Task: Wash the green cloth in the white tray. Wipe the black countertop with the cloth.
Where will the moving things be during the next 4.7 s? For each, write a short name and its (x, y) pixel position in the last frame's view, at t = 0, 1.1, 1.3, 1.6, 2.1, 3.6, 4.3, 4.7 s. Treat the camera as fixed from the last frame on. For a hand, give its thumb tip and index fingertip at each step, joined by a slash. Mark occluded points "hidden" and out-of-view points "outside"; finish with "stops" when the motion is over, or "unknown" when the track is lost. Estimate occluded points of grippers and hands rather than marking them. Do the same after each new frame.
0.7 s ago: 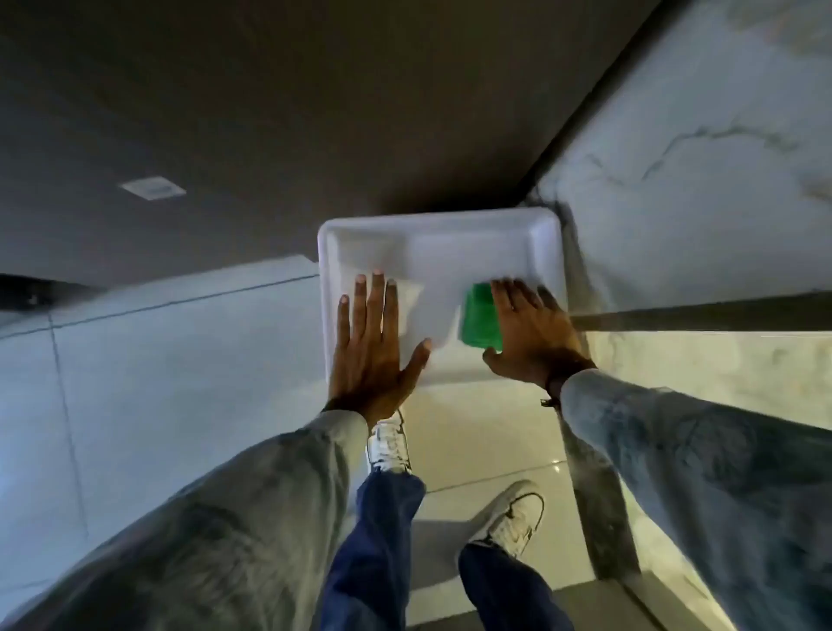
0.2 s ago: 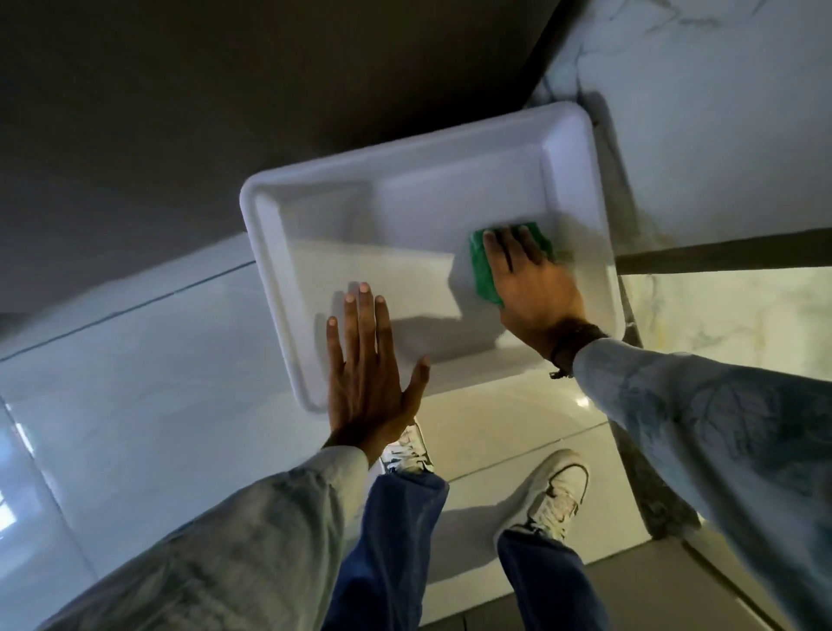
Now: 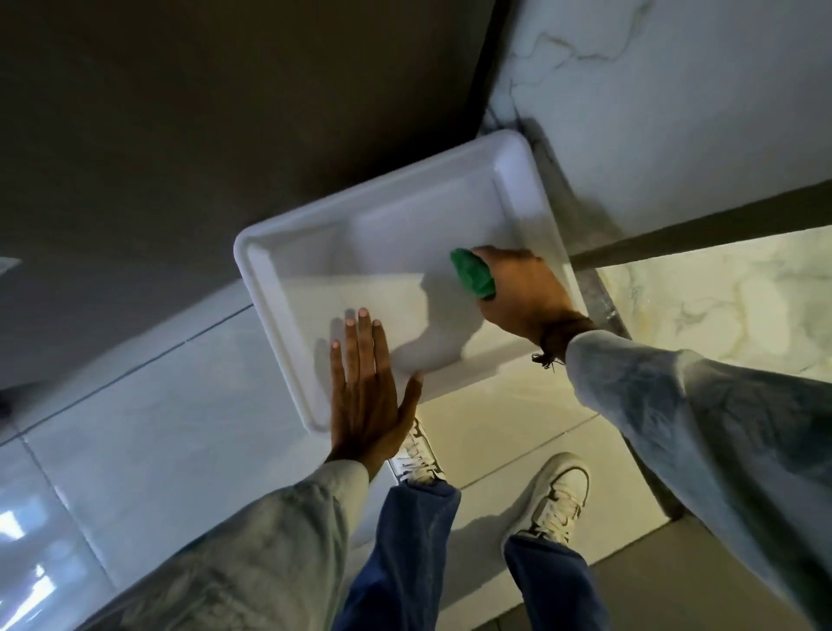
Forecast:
green cloth: (476, 273) (668, 368) (617, 315) (600, 302) (597, 288) (626, 406) (683, 479) (699, 479)
left hand: (415, 371)/(373, 322) (562, 370)/(545, 333) (546, 347)/(532, 313) (542, 343)/(529, 310) (541, 343)/(527, 310) (553, 365)/(541, 331) stops
right hand: (479, 284)/(475, 255) (655, 375)/(666, 365) (593, 329)/(620, 308) (582, 297)/(612, 286) (579, 284)/(611, 270) (610, 405)/(640, 391) (680, 474)/(703, 491) (699, 473)/(720, 490)

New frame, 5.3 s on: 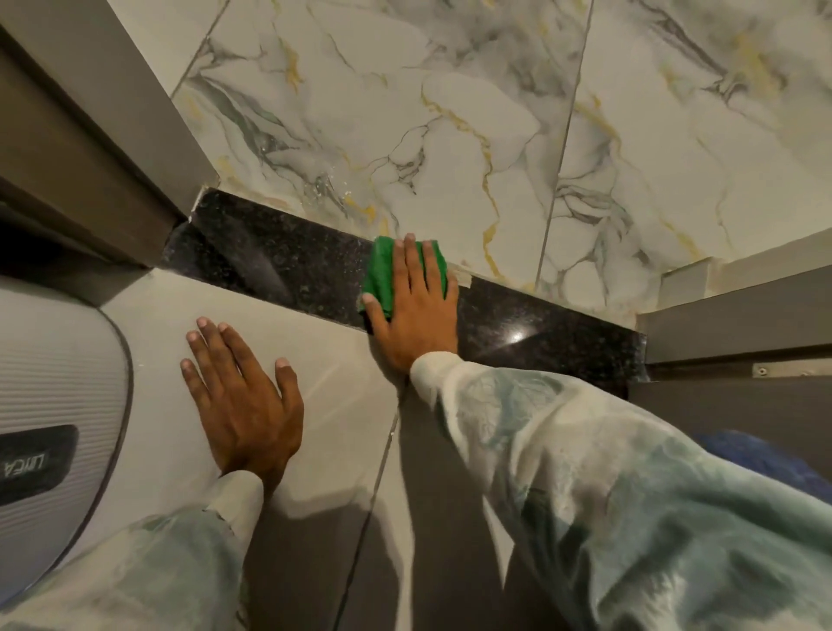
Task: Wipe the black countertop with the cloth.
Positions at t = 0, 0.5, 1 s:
green cloth: (403, 276) (454, 288) (132, 363)
left hand: (277, 361)/(215, 329) (287, 361)/(225, 327) outside
right hand: (370, 292)/(403, 242) (436, 318)/(470, 281) (209, 296)/(83, 356)

